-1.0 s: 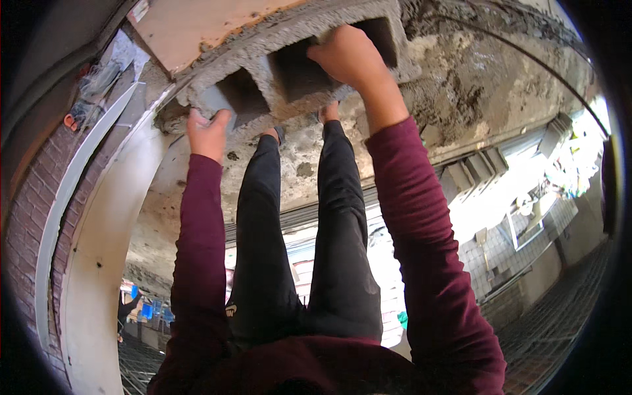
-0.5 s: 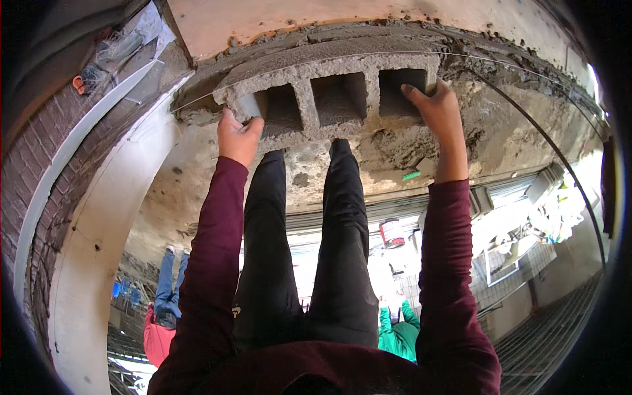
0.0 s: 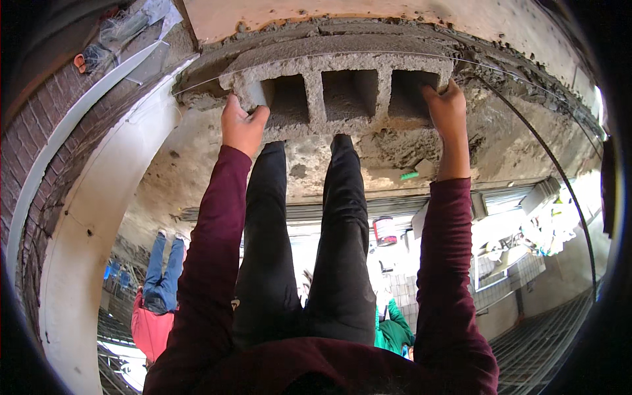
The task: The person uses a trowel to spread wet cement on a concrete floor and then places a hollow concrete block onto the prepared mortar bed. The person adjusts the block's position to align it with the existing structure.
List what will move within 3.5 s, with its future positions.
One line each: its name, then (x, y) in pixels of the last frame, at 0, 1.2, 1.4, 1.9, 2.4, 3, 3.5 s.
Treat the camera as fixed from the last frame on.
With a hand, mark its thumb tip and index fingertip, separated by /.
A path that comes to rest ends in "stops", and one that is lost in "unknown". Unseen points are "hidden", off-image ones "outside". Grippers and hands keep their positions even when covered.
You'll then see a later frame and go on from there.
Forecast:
gray hollow concrete block: (346, 93) (347, 86) (337, 78) (329, 63) (324, 60) (341, 64) (347, 84)
left hand: (263, 107)/(251, 99) (265, 99)/(250, 95) (254, 97)/(234, 97) (254, 84)/(233, 70) (245, 79)/(223, 67) (254, 83)/(222, 74) (273, 102)/(247, 95)
right hand: (425, 88)/(435, 85) (426, 81)/(436, 76) (422, 75)/(429, 73) (424, 64)/(428, 60) (423, 63)/(429, 57) (420, 65)/(427, 66) (422, 86)/(433, 80)

